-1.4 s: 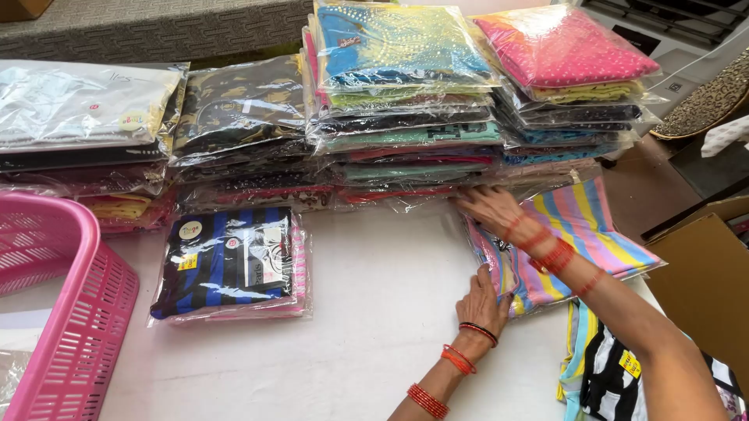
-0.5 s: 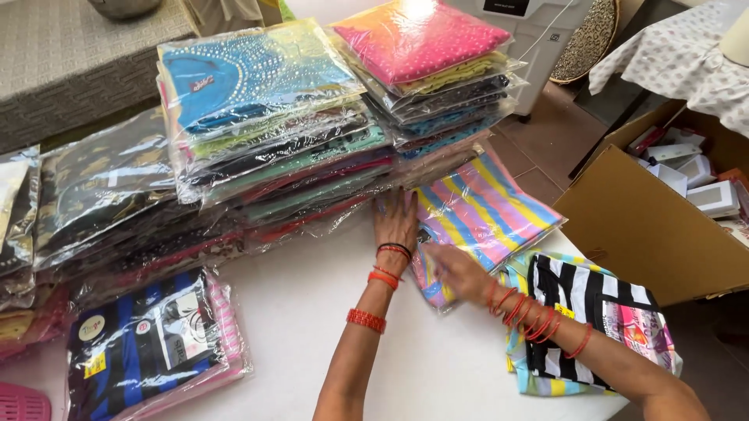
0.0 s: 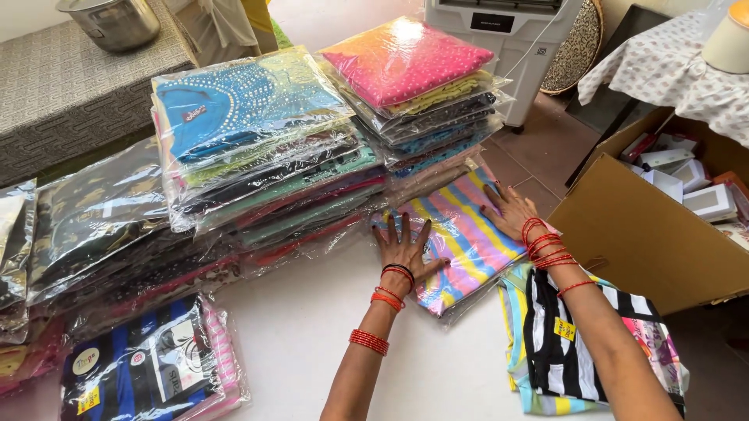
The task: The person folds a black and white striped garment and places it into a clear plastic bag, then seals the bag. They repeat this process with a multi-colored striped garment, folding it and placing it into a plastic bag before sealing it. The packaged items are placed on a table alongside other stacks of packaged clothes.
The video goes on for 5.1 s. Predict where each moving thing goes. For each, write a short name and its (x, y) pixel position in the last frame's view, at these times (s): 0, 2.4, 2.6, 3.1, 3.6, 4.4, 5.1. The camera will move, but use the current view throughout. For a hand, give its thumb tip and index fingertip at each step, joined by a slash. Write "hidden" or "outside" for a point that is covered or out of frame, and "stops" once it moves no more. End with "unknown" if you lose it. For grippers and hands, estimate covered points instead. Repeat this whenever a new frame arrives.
bagged pink, blue and yellow striped shirt: (456, 240) (396, 293) stops
clear plastic bag with round stickers: hidden outside outside outside outside (347, 405) outside
left hand: (449, 262)/(427, 221) outside outside outside outside (266, 417)/(269, 406) outside
right hand: (482, 209)/(487, 184) (552, 333)/(550, 317) (556, 350)/(552, 340) (541, 357)/(539, 345) (471, 357)/(469, 344) (443, 368)/(445, 342) outside/(360, 393)

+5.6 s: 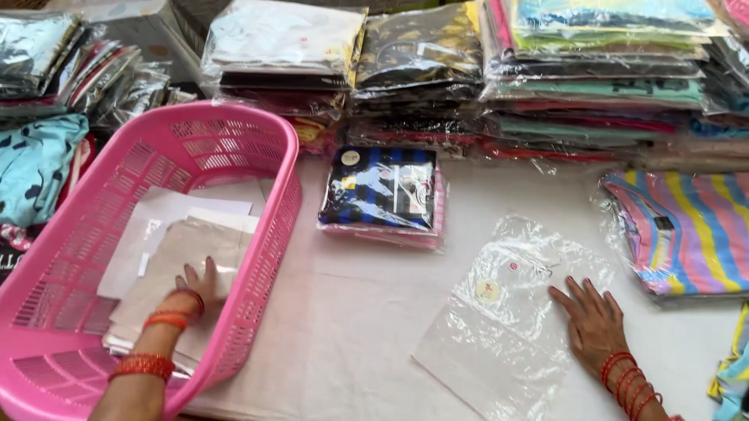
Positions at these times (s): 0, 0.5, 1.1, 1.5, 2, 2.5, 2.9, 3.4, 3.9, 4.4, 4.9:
clear plastic bag with round stickers: (509, 318) (509, 318) (509, 318) (509, 318) (509, 318) (507, 319) (506, 329) (529, 312) (501, 280) (514, 283) (508, 268)
clear plastic bag with small white label: (176, 263) (186, 244) (105, 177) (309, 249) (448, 295) (341, 291) (345, 317) (345, 297) stops
left hand: (230, 294)/(211, 256) (241, 275)/(251, 235) (158, 175)/(155, 172) (422, 281)/(408, 279) (442, 329)/(449, 327) (335, 304)/(333, 286) (384, 341)/(392, 277) outside/(534, 361) (529, 335)/(516, 284) (565, 354)/(565, 325) (574, 349)/(583, 340)
right hand: (576, 319)/(555, 287) (571, 316)/(552, 286) (566, 317)/(548, 286) (566, 313)/(549, 284) (538, 335)/(537, 300) (520, 368)/(515, 322) (505, 401)/(492, 357) (554, 405)/(553, 374) outside outside outside

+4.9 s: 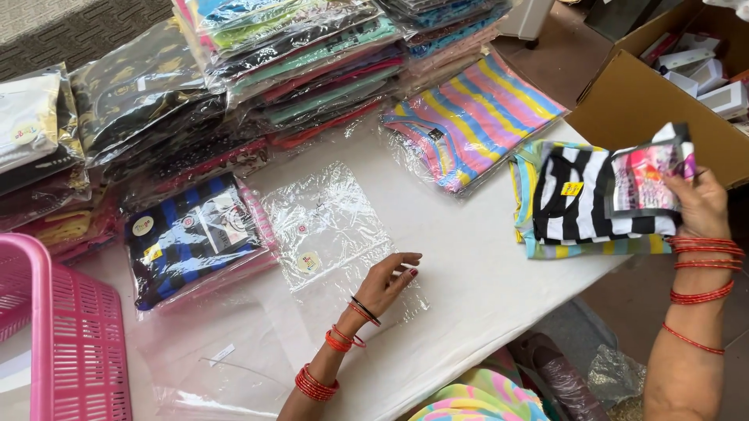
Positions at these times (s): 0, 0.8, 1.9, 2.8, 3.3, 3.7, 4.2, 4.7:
clear plastic bag with round stickers: (342, 255) (342, 255) (342, 255) (325, 255) (322, 250) (320, 240) (308, 240) (331, 243)
black and white striped garment: (611, 189) (370, 265) (329, 271) (394, 265) (442, 251) (476, 242) (475, 253) (489, 257)
left hand: (415, 271)/(419, 258) (306, 263)/(316, 253) (357, 283)/(332, 251) (375, 345)/(365, 305) (373, 301)/(366, 300) (340, 276)/(348, 276) (355, 295)/(357, 287) (356, 300)/(363, 273)
right hand: (668, 175)/(678, 171) (405, 207)/(406, 184) (421, 227)/(399, 228) (463, 221)/(440, 211) (491, 216)/(477, 205) (521, 209)/(506, 197) (516, 223)/(503, 211) (526, 231)/(516, 227)

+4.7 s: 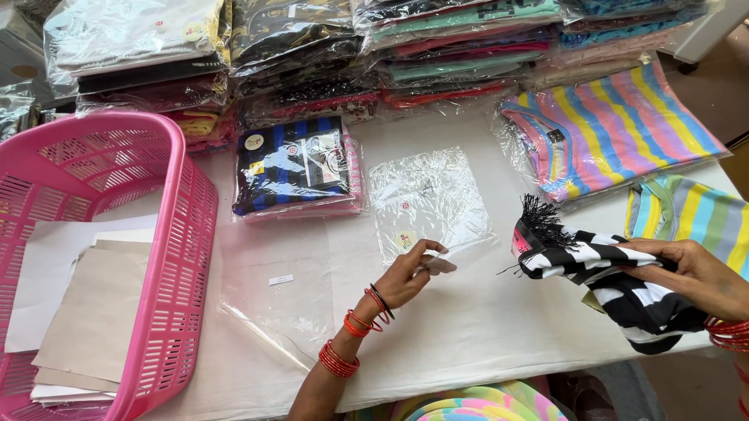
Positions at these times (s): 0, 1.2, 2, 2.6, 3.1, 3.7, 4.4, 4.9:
clear plastic bag with round stickers: (429, 210) (449, 215) (438, 208) (444, 193) (441, 200) (434, 211) (490, 209) (473, 228)
black and white striped garment: (609, 278) (527, 301) (575, 281) (573, 264) (579, 280) (569, 304) (624, 302) (622, 303)
left hand: (427, 273)/(443, 250) (478, 273)/(484, 254) (472, 262)/(484, 250) (466, 267)/(483, 219) (464, 270)/(498, 223) (456, 281)/(500, 231) (487, 305)/(449, 252) (469, 293)/(472, 254)
right hand: (631, 269)/(618, 261) (567, 294)/(525, 278) (607, 262)/(578, 249) (611, 278)/(590, 257) (598, 271)/(570, 258) (630, 309)/(576, 296) (681, 312)/(622, 289) (698, 310)/(636, 290)

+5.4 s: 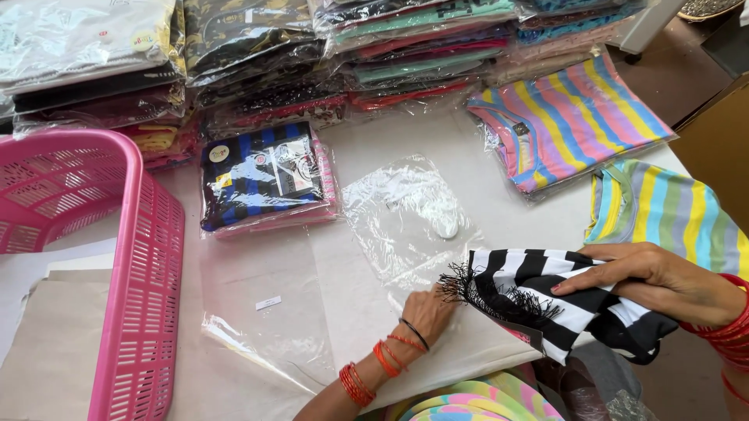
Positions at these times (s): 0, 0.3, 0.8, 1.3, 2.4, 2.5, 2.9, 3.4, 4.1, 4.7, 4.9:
clear plastic bag with round stickers: (415, 234) (419, 220) (432, 224) (428, 220) (419, 212) (419, 211) (423, 218) (422, 208) (421, 207) (413, 181) (420, 177)
black and white striped garment: (562, 298) (567, 301) (573, 334) (565, 322) (526, 294) (531, 279) (484, 293) (478, 275) (483, 267) (447, 240) (464, 230)
left hand: (448, 303)/(452, 296) (452, 283)/(455, 264) (479, 288)/(464, 264) (461, 270)/(458, 266) (449, 269)/(455, 249) (445, 260)/(449, 247) (438, 260)/(444, 257) (444, 280)/(460, 244) (447, 255)/(455, 231) (446, 296)/(484, 254) (436, 278)/(473, 236)
right hand: (627, 298)/(570, 287) (633, 301)/(573, 288) (633, 332)/(580, 326) (627, 327)/(573, 315) (545, 287)/(523, 265) (567, 275)/(539, 255) (519, 308)/(494, 285) (504, 303)/(478, 265) (501, 300)/(488, 253) (473, 269)/(467, 239) (490, 249)/(489, 215)

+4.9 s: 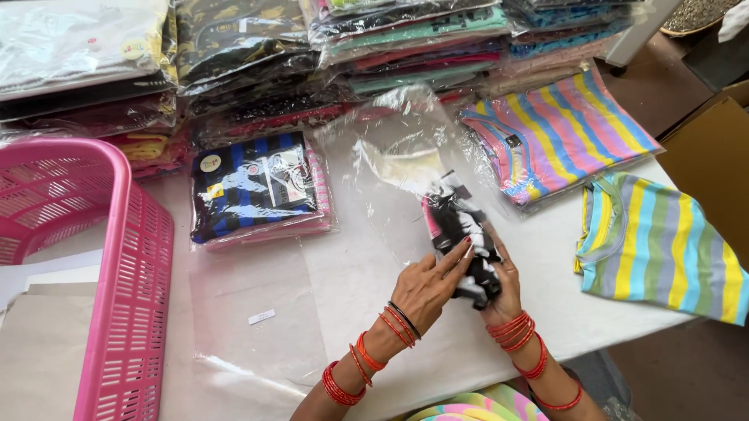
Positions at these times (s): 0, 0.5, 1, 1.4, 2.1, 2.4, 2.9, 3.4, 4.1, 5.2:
clear plastic bag with round stickers: (415, 187) (427, 220) (429, 233) (428, 232) (453, 231) (455, 229) (441, 241) (437, 241) (434, 249) (432, 246)
black and white striped garment: (459, 240) (435, 231) (420, 221) (426, 228) (450, 217) (452, 215) (442, 227) (430, 230) (421, 233) (419, 233)
left hand: (432, 288)/(468, 246) (442, 313)/(491, 282) (454, 315)/(496, 276) (455, 311)/(494, 272) (465, 309)/(499, 270) (476, 308)/(502, 271) (472, 316)/(506, 278) (466, 323)/(499, 285) (457, 331)/(499, 290) (449, 337)/(506, 338)
right hand: (484, 259)/(483, 224) (473, 267)/(462, 260) (435, 241)/(433, 218) (457, 236)/(452, 216) (456, 273)/(449, 242) (439, 255)/(432, 237) (424, 212)/(418, 199) (393, 238)/(397, 208) (391, 267)/(382, 233) (448, 301)/(440, 268)

